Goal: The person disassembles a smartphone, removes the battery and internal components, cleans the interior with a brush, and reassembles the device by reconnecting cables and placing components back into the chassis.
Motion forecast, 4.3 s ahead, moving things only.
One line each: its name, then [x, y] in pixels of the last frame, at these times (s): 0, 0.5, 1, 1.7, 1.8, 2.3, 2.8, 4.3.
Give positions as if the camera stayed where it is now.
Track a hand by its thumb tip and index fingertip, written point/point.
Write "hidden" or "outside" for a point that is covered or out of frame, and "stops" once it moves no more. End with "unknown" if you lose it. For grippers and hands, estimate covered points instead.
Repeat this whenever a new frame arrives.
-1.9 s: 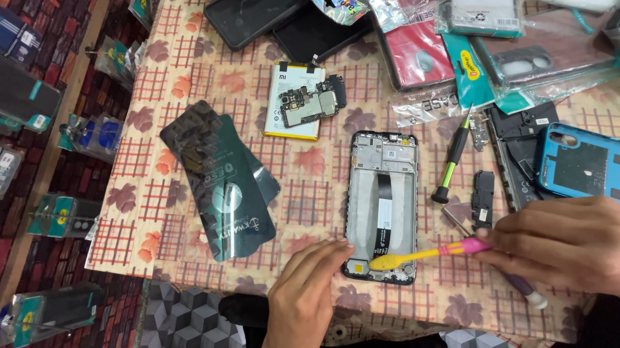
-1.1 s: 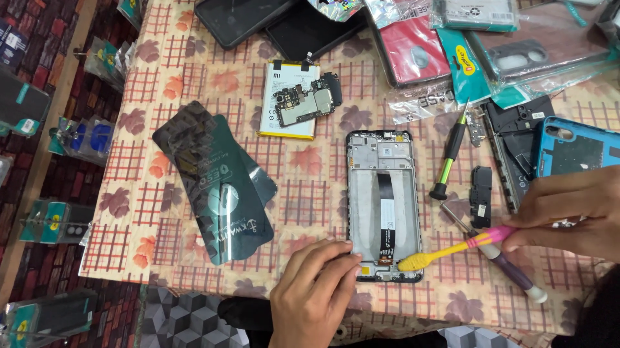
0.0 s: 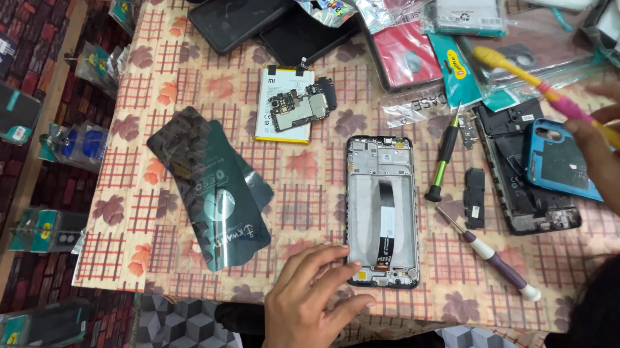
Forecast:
blue phone back cover: [572, 164] [582, 173] outside [552, 156] stops
small charging board with antenna wire: [467, 130] [467, 130] [467, 130] [431, 202] [425, 213] [397, 271] stops
left hand: [368, 300]/[352, 272] [368, 283]/[354, 258] [289, 226]/[283, 206] [335, 133]/[345, 120] [336, 135]/[346, 123] [355, 161]/[364, 153] [385, 242]/[383, 235] [368, 286]/[378, 274]
right hand: [563, 122]/[578, 99] [573, 128]/[582, 111] [495, 158]/[492, 139] [523, 138]/[525, 118] [483, 204]/[482, 200] [448, 305]/[421, 281] [437, 295]/[424, 279] [437, 284]/[418, 265]

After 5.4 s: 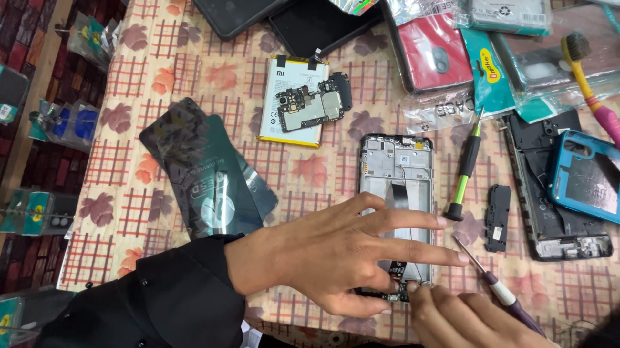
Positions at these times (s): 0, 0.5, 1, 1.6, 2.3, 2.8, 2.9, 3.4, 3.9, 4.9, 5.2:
white phone battery: [294, 102] [294, 102] [294, 102] [279, 136] [258, 107] [356, 179] [373, 186] [392, 212] [393, 239] stops
phone motherboard: [308, 106] [308, 106] [308, 106] [308, 136] [312, 143] stops
black and white flex cable: [402, 233] [402, 233] [402, 233] [402, 233] [402, 233] [421, 275] [430, 283] [403, 234] stops
left hand: [372, 309]/[361, 295] [394, 222]/[388, 215] [310, 135]/[288, 66] [302, 165]/[291, 81] [239, 82]/[211, 55] [336, 144]/[328, 137] [354, 156]/[349, 148] [369, 177]/[372, 167] [384, 227]/[389, 204] [390, 303]/[417, 203] [393, 297]/[415, 201]
right hand: [450, 308]/[428, 291] [453, 303]/[428, 276] [456, 291]/[448, 266] [478, 224]/[473, 219] [458, 245]/[436, 224] [448, 266]/[425, 260] [452, 275]/[430, 265] [489, 291]/[504, 283] [483, 294]/[494, 294] [448, 314]/[419, 298] [443, 312]/[424, 293]

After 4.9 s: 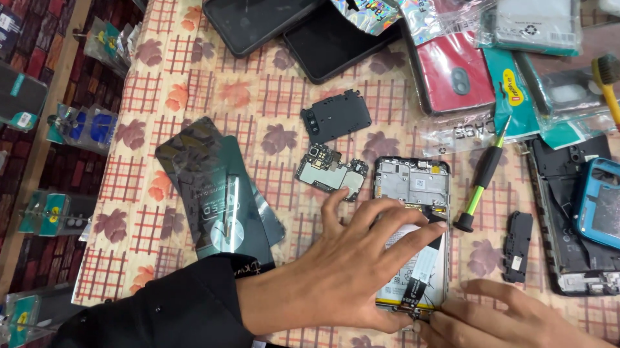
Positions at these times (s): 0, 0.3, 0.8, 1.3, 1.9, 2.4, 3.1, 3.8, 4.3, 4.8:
phone motherboard: [331, 173] [331, 173] [331, 173] [331, 173] [336, 192] [338, 201] [386, 177] [414, 188] [427, 190] [426, 199]
black and white flex cable: [425, 262] [425, 262] [425, 262] [425, 262] [425, 262] [415, 267] [411, 263] [413, 275] hidden hidden
left hand: [404, 331]/[435, 231] [407, 325]/[433, 228] [410, 296]/[429, 237] [404, 281]/[411, 254] [337, 208]/[329, 147] [344, 184]/[327, 167] [369, 165]/[369, 156] [385, 159]/[388, 148] [409, 155]/[409, 148] [414, 165]/[416, 157]
right hand: [464, 343]/[434, 325] [459, 342]/[439, 322] [464, 317]/[459, 300] [470, 258]/[470, 228] [446, 274]/[444, 197] [437, 269]/[431, 207] [412, 276]/[405, 213] [417, 283]/[404, 251] [447, 345]/[418, 332] [444, 347]/[413, 326]

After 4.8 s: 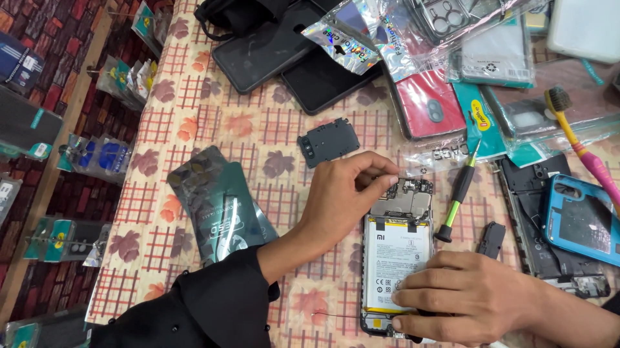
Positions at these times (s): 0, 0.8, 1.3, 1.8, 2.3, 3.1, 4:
black and white flex cable: hidden hidden [402, 294] [409, 270] stops
left hand: [396, 176]/[397, 170] [392, 206]/[392, 190] [388, 206]/[391, 189] [386, 208]/[386, 186] [394, 220]/[397, 179] [392, 214]/[389, 181] [400, 228]/[395, 197]
right hand: [427, 334]/[400, 316] [425, 332]/[397, 312] [428, 300]/[402, 289] [431, 233]/[426, 205] [429, 234]/[424, 205] [435, 235]/[421, 216] [451, 239]/[420, 211]

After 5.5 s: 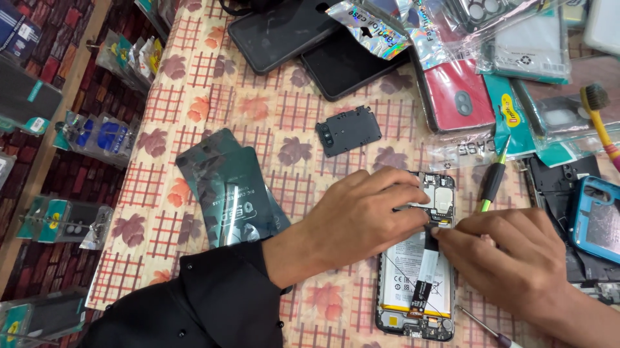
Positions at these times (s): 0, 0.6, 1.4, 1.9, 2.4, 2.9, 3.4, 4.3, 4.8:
left hand: [414, 231]/[417, 222] [403, 220]/[401, 216] [414, 233]/[412, 209] [415, 232]/[416, 212] [416, 233]/[414, 212] [406, 228]/[415, 207] [398, 224]/[416, 209] [398, 220]/[420, 220] [391, 214]/[413, 216]
right hand: [447, 241]/[447, 231] [445, 243]/[437, 229] [452, 259]/[433, 240] [445, 255]/[431, 238] [445, 252]/[435, 237] [444, 265]/[437, 248] [426, 283]/[427, 269] [435, 289]/[434, 270] [434, 285]/[417, 267]

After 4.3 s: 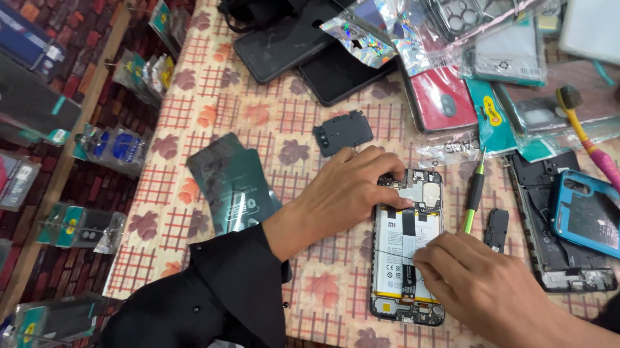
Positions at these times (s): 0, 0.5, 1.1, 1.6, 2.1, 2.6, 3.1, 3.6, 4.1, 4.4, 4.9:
small charging board with antenna wire: [419, 313] [419, 313] [419, 313] [419, 313] [431, 317] [437, 310] [437, 310] [437, 310] [440, 313] stops
left hand: [387, 208]/[407, 206] [381, 202]/[400, 203] [376, 205]/[381, 204] [416, 219]/[429, 207] [400, 202]/[409, 191] [414, 302]/[406, 298] [415, 305]/[411, 301] [414, 311]/[405, 302] [414, 311]/[413, 303] [411, 309]/[407, 303] [415, 306]/[407, 300]
right hand: [423, 272]/[422, 254] [423, 268]/[406, 252] [440, 279]/[415, 255] [444, 244]/[447, 219] [455, 217]/[459, 199] [454, 223]/[458, 210] [455, 224]/[456, 210] [456, 221]/[462, 212] [452, 213]/[456, 198] [455, 213]/[457, 200] [452, 218]/[460, 209]

